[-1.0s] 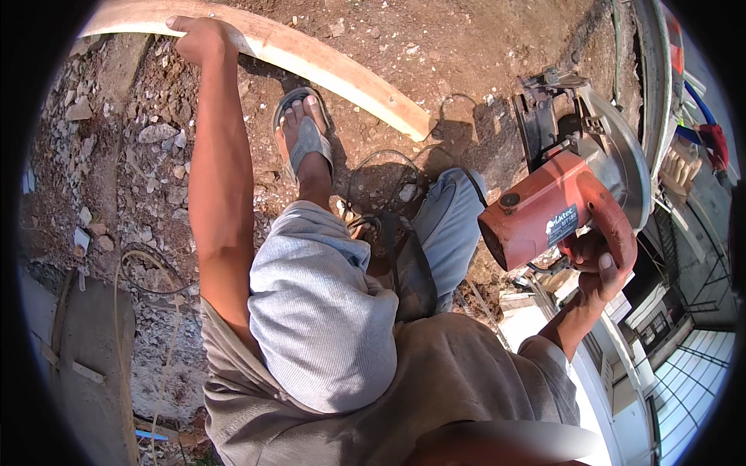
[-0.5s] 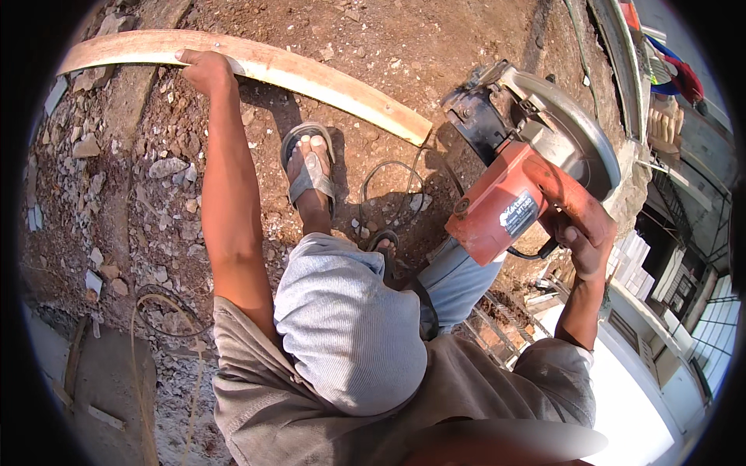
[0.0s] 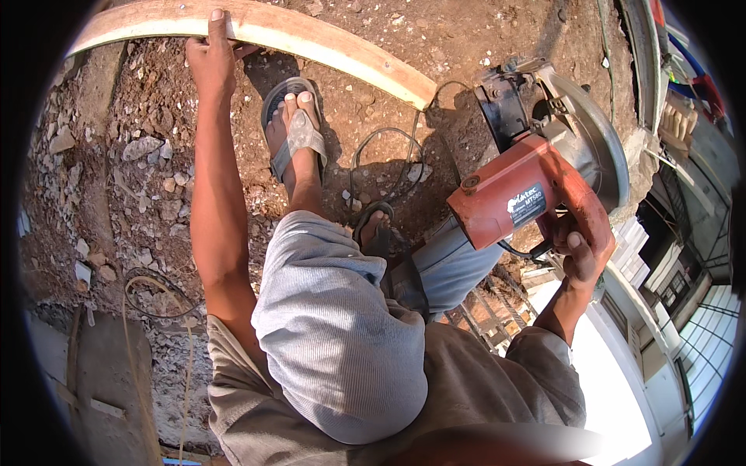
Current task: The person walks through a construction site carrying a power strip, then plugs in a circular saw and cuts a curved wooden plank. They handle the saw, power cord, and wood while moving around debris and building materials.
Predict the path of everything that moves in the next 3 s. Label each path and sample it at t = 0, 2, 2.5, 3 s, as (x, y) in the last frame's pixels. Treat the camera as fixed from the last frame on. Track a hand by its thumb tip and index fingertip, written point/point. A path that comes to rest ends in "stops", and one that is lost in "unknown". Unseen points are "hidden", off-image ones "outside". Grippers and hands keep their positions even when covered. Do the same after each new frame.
red circular saw: (540, 167) (477, 75) (474, 75) (454, 69)
long wooden plank: (256, 23) hidden hidden (300, 0)
right hand: (573, 237)/(571, 194) (541, 110)/(516, 91) (543, 109)/(516, 88) (520, 106)/(499, 85)

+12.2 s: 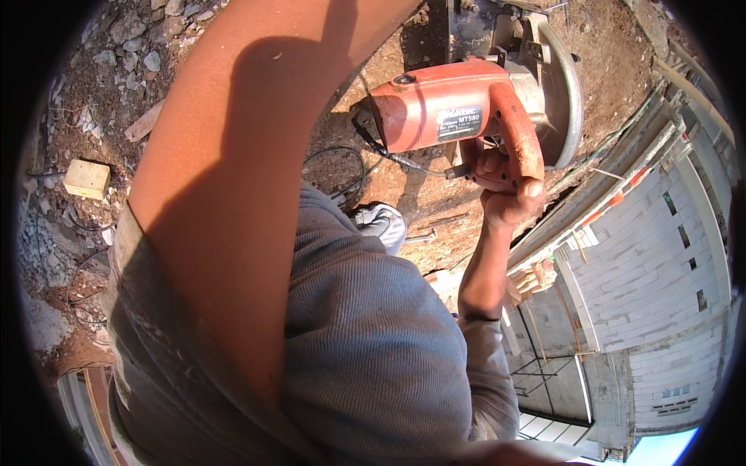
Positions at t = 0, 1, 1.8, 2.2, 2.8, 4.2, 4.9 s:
red circular saw: (490, 99) (478, 79) (486, 61) (479, 79) (490, 64) (505, 11) outside
right hand: (535, 184)/(502, 139) (478, 190)/(477, 148) (484, 169)/(481, 127) (480, 188)/(474, 151) (487, 178)/(484, 130) (508, 118)/(505, 69) (518, 95)/(506, 56)

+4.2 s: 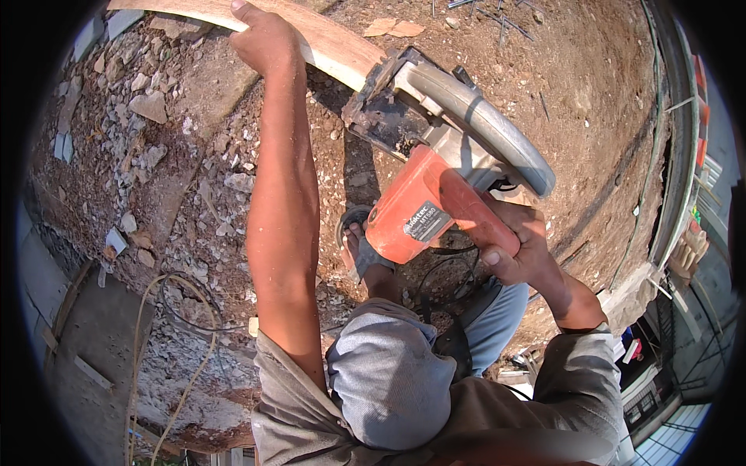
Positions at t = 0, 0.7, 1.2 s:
red circular saw: (441, 163) (425, 148) (400, 134)
long wooden plank: (297, 28) (282, 22) (298, 28)
left hand: (240, 6)/(248, 30) (232, 8)/(248, 15) (177, 1)/(196, 13)
right hand: (476, 260)/(472, 206) (465, 253)/(463, 201) (451, 238)/(451, 196)

